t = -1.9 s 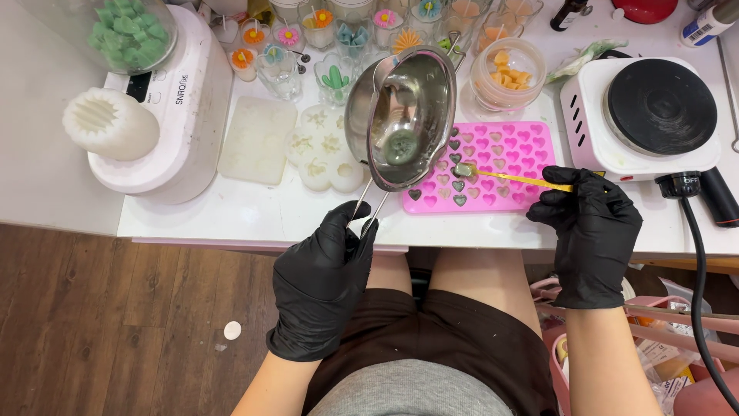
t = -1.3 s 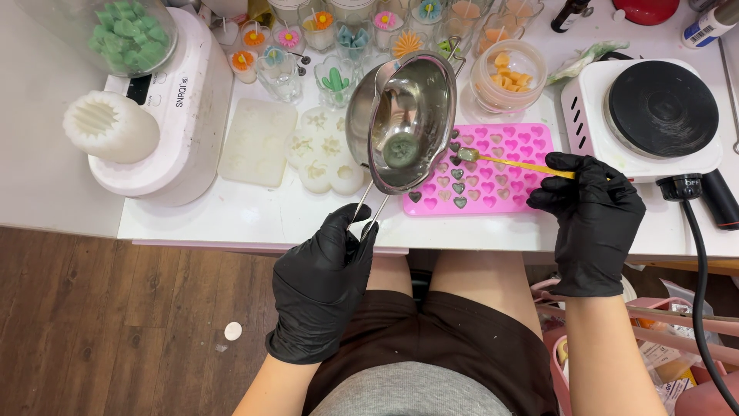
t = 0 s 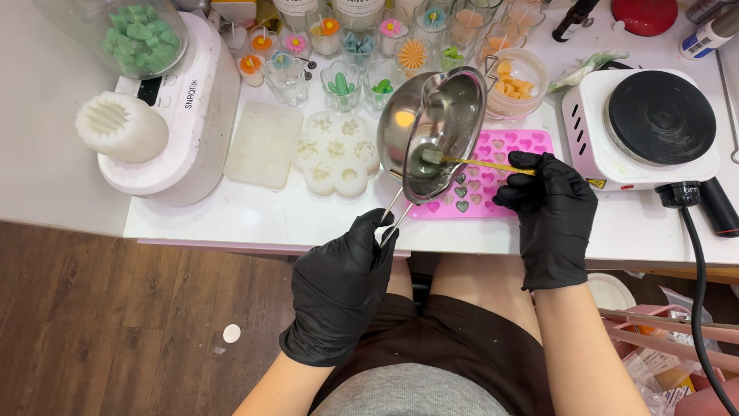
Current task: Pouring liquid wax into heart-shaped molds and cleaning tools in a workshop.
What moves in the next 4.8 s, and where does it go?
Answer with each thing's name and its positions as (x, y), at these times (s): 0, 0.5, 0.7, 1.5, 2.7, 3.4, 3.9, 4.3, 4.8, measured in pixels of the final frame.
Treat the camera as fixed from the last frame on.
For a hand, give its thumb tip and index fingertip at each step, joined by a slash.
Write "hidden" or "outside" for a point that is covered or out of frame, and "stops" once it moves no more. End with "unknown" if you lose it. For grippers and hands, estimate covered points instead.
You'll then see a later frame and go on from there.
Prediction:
stainless steel melting pot with wire handle: (432, 133) (390, 116) (395, 120) (397, 122) (404, 123) (377, 116) (391, 123) (360, 112) (350, 110)
long gold spoon: (482, 164) (509, 154) (510, 156) (516, 142) (484, 148) (511, 137) (442, 155) (465, 144) (468, 157)
left hand: (390, 237)/(381, 213) (365, 224)/(355, 203) (366, 226)/(357, 204) (366, 229)/(357, 206) (372, 231)/(362, 208) (354, 225)/(343, 204) (358, 232)/(349, 208) (342, 222)/(329, 202) (336, 220)/(322, 202)
right hand: (549, 165)/(527, 160) (579, 156)/(555, 153) (579, 156)/(558, 153) (586, 143)/(564, 142) (555, 147)/(531, 144) (580, 142)/(559, 135) (502, 147)/(480, 146) (530, 139)/(507, 138) (533, 151)/(513, 148)

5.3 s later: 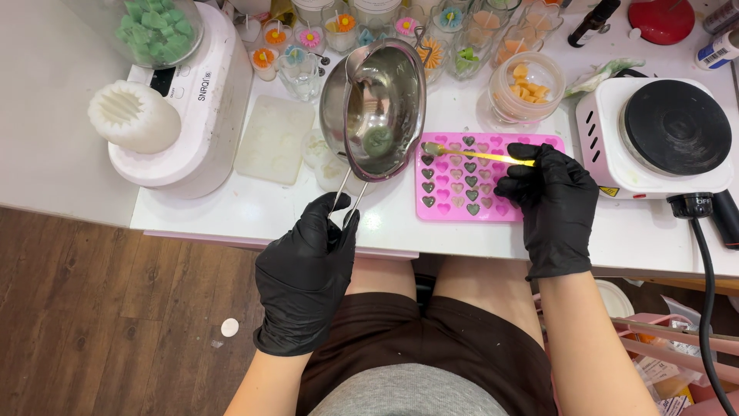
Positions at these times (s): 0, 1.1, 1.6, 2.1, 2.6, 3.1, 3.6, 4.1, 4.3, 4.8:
stainless steel melting pot with wire handle: (373, 110) (393, 119) (401, 120) (379, 112) (403, 122) (404, 124) (382, 118) (395, 122) (406, 127) (400, 126)
long gold spoon: (482, 155) (460, 148) (469, 156) (486, 174) (472, 145) (470, 163) (488, 182) (478, 161) (466, 153) (464, 169)
left hand: (352, 221)/(341, 198) (362, 229)/(353, 207) (364, 230)/(356, 206) (351, 221)/(341, 202) (362, 228)/(354, 205) (363, 230)/(354, 206) (351, 223)/(341, 203) (359, 229)/(350, 206) stops
right hand: (548, 152)/(525, 150) (523, 147)/(502, 141) (542, 150)/(521, 147) (548, 177)/(535, 168) (541, 150)/(522, 142) (539, 161)/(518, 155) (555, 181)/(536, 177) (551, 162)/(525, 159) (527, 157)/(512, 148) (531, 166)/(510, 162)

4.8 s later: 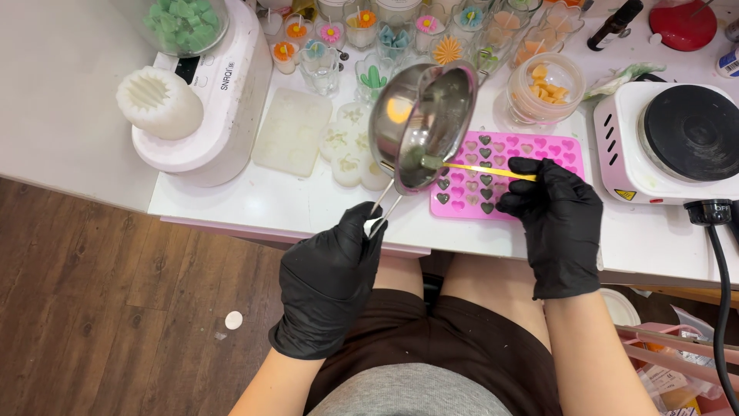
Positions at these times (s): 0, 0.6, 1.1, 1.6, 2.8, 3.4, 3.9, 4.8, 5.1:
stainless steel melting pot with wire handle: (424, 124) (407, 110) (428, 123) (434, 129) (427, 124) (434, 115) (419, 115) (459, 123) (445, 120)
long gold spoon: (482, 170) (504, 196) (494, 164) (468, 172) (487, 146) (497, 158) (551, 154) (491, 166) (508, 167)
left hand: (376, 229)/(369, 206) (368, 217)/(361, 198) (380, 229)/(373, 205) (381, 235)/(376, 209) (375, 231)/(367, 208) (385, 222)/(374, 201) (379, 224)/(371, 201) (402, 226)/(396, 205) (396, 226)/(388, 203)
right hand: (553, 169)/(530, 164) (573, 198)/(553, 192) (566, 170)/(545, 161) (535, 170)/(515, 164) (556, 155)/(537, 147) (569, 158)/(548, 154) (627, 160)/(607, 153) (560, 168)/(539, 166) (587, 169)/(564, 164)

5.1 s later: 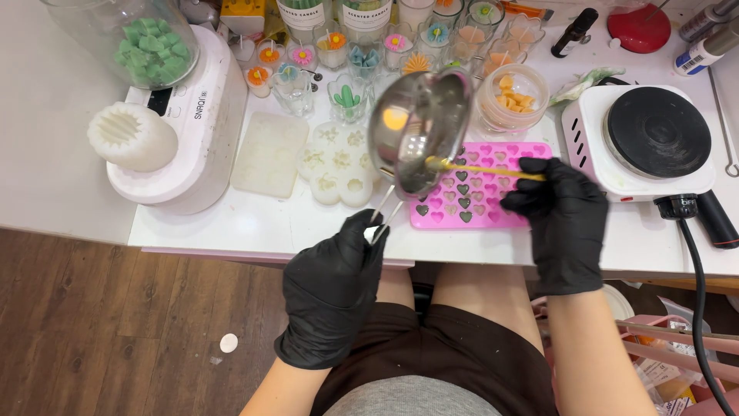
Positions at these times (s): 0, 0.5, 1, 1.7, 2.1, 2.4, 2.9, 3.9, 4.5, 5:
stainless steel melting pot with wire handle: (420, 131) (382, 126) (388, 128) (390, 131) (442, 156) (606, 158) (672, 179) (669, 169) stops
long gold spoon: (486, 170) (519, 169) (512, 175) (519, 176) (538, 190) (734, 210) outside (710, 175) stops
metal tweezers: (587, 251) (587, 251) (587, 251) (587, 251) (587, 251) (587, 251) (587, 251) (587, 251) (624, 275) (542, 320)
left hand: (380, 235)/(370, 214) (358, 234)/(345, 214) (360, 237)/(350, 215) (360, 239)/(351, 215) (401, 262)/(392, 229) (556, 234)/(546, 212) (666, 207)/(646, 201) (398, 231)/(400, 218) (428, 270)/(434, 246) (502, 325)/(525, 299)
right hand: (558, 168)/(536, 164) (581, 175)/(574, 164) (551, 190)/(545, 184) (573, 187)/(568, 168) (641, 206)/(616, 191) outside outside (593, 278)/(617, 253) (625, 301)/(644, 307) (576, 366)/(566, 337)

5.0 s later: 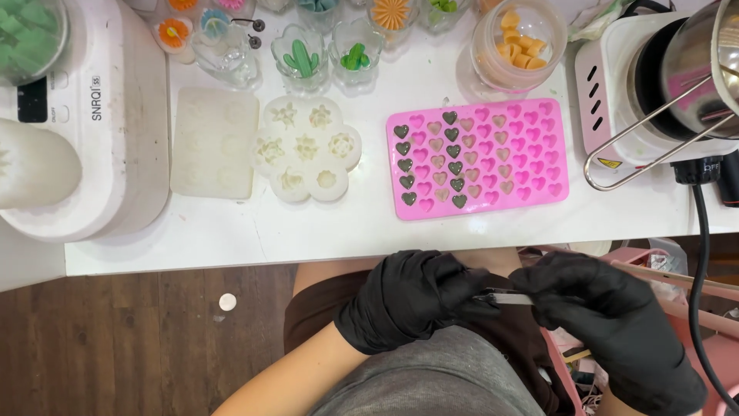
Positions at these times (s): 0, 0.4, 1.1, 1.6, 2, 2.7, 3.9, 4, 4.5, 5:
metal tweezers: (510, 298) (561, 218) (523, 172) (524, 173) (518, 172) (502, 212) (518, 203) (518, 202) (522, 204) (521, 174)
left hand: (468, 296)/(495, 272) (401, 218)/(403, 214) (378, 196)/(373, 196) stops
right hand: (545, 312)/(539, 282) (504, 214)/(506, 209) (490, 176)/(496, 161) (494, 180)/(505, 165) (486, 178)/(492, 163) (485, 200)/(487, 187) (485, 196)/(499, 187) (487, 196)/(501, 192) (488, 199)/(500, 192) (489, 174)/(505, 163)

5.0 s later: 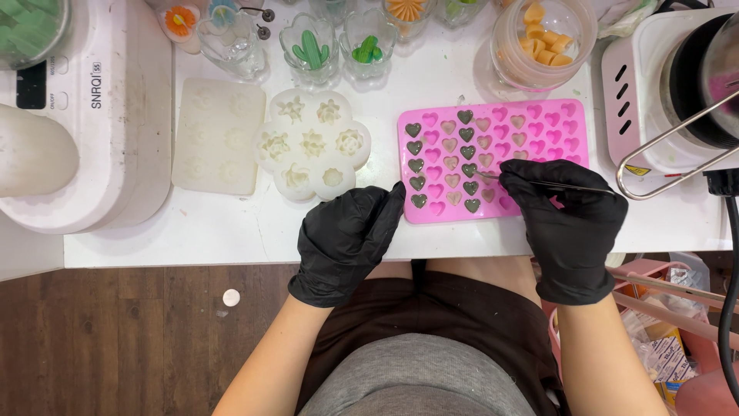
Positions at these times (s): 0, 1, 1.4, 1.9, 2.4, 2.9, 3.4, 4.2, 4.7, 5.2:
metal tweezers: (547, 185) (537, 189) (535, 181) (536, 177) (557, 173) (561, 171) (487, 122) (485, 121) (485, 140) (482, 144)
left hand: (396, 200)/(387, 204) (397, 203)/(388, 207) (396, 204)/(393, 203) (396, 205)/(398, 197) (390, 206)/(402, 192) (391, 206)/(395, 199) (389, 195)/(388, 169) stops
right hand: (509, 181)/(527, 171) (492, 182)/(513, 184) (494, 176)/(507, 170) (492, 179)/(500, 163) (513, 175)/(522, 160) (516, 170)/(525, 161) (465, 133)/(455, 118) (458, 138)/(452, 130) (454, 146)/(458, 130) (450, 157)/(453, 139)

